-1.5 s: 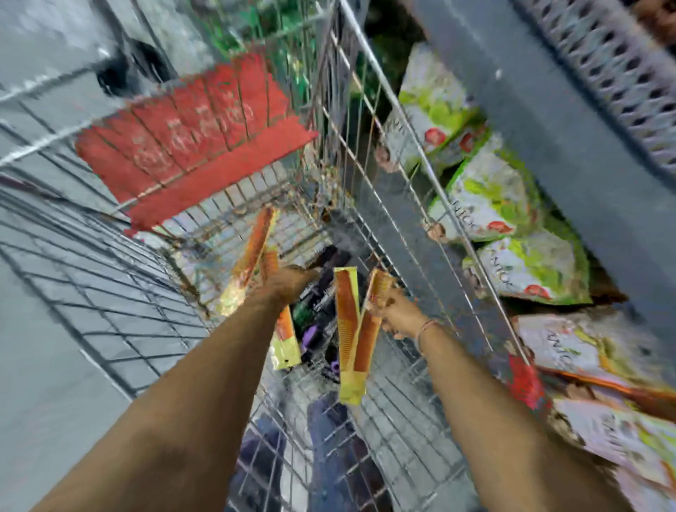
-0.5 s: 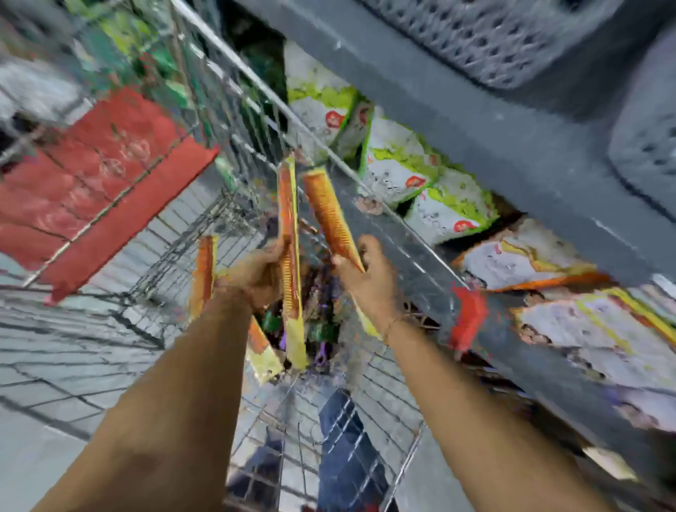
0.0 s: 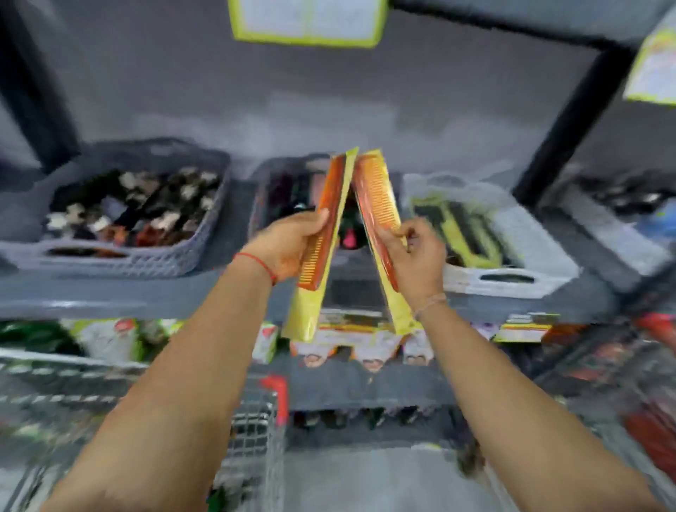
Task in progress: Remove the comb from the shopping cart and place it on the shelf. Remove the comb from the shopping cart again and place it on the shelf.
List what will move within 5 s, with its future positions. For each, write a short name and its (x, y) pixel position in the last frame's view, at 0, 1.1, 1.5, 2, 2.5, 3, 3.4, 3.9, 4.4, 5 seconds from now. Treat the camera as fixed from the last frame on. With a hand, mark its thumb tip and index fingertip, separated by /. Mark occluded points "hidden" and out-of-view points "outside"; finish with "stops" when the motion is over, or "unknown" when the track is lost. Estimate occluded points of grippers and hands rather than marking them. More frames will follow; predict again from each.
orange comb in yellow packet: (322, 243) (447, 235) stops
orange comb in yellow packet: (384, 238) (484, 239) hidden hidden hidden hidden hidden hidden hidden hidden
orange comb in yellow packet: outside outside outside outside outside outside outside (91, 510) (243, 274) (460, 225)
orange comb in yellow packet: outside outside outside outside outside (141, 493) (150, 469) (132, 449) (290, 260) (512, 227)
left hand: (324, 219)/(332, 226) (443, 200)/(433, 195) (152, 292)/(164, 315) outside outside outside outside outside/(106, 503) (230, 289)/(226, 267) (454, 211)/(463, 213)
right hand: (380, 228)/(394, 234) (479, 208)/(490, 197) (158, 278)/(173, 264) (126, 476)/(153, 457) outside (149, 511)/(161, 487) (171, 471)/(190, 456) (166, 458)/(176, 447) (277, 293)/(300, 277) (522, 226)/(514, 214)

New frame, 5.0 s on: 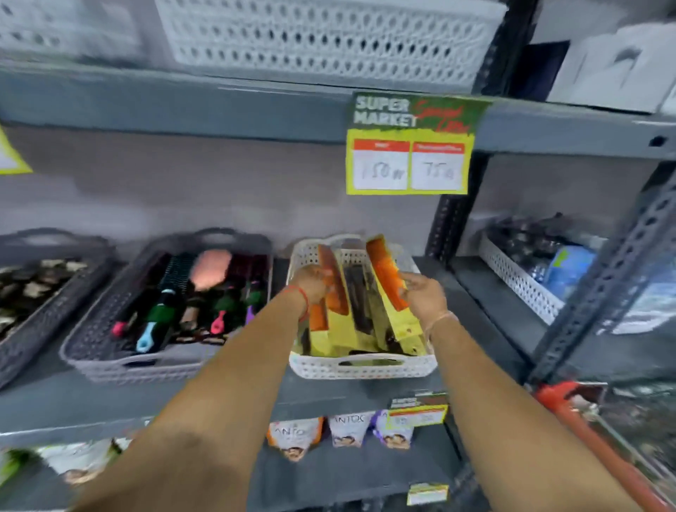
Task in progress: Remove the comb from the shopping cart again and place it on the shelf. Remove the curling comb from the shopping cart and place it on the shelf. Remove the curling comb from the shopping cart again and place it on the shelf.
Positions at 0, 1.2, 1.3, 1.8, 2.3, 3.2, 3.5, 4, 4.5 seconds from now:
orange comb in yellow packet: (394, 293) hidden hidden hidden hidden (368, 303) stops
purple round curling brush: outside outside outside outside outside outside (40, 277) (180, 290) hidden
purple round curling brush: outside outside outside outside outside outside (106, 283) (223, 292) (197, 321)
left hand: (326, 284)/(336, 284) outside outside outside outside outside (16, 310)/(15, 318) (161, 297)/(151, 301) outside
right hand: (399, 294)/(394, 279) outside outside outside outside outside/(26, 427) (124, 278)/(142, 284) (230, 301)/(238, 295) (26, 288)/(77, 271)

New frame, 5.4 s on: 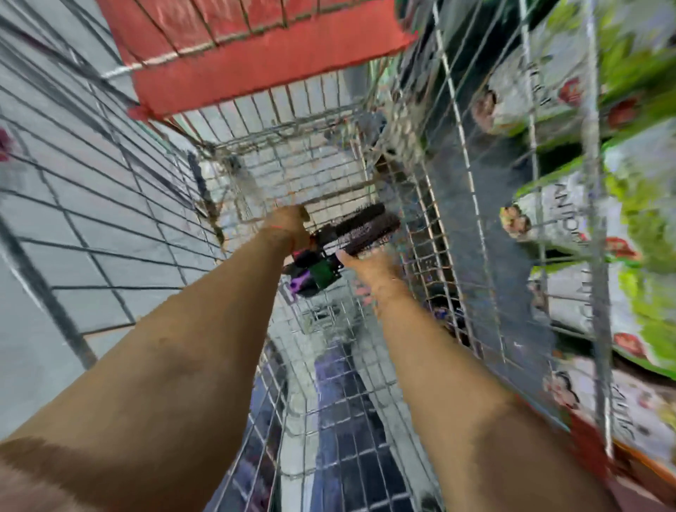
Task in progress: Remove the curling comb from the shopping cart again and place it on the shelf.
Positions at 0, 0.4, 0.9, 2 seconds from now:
purple round curling brush: (342, 257) (351, 254) (379, 259) hidden
left hand: (314, 244)/(301, 217) (318, 241)/(308, 242) (337, 257)/(343, 251) unknown
right hand: (335, 253)/(363, 261) (336, 268)/(353, 263) (360, 284)/(374, 276) unknown

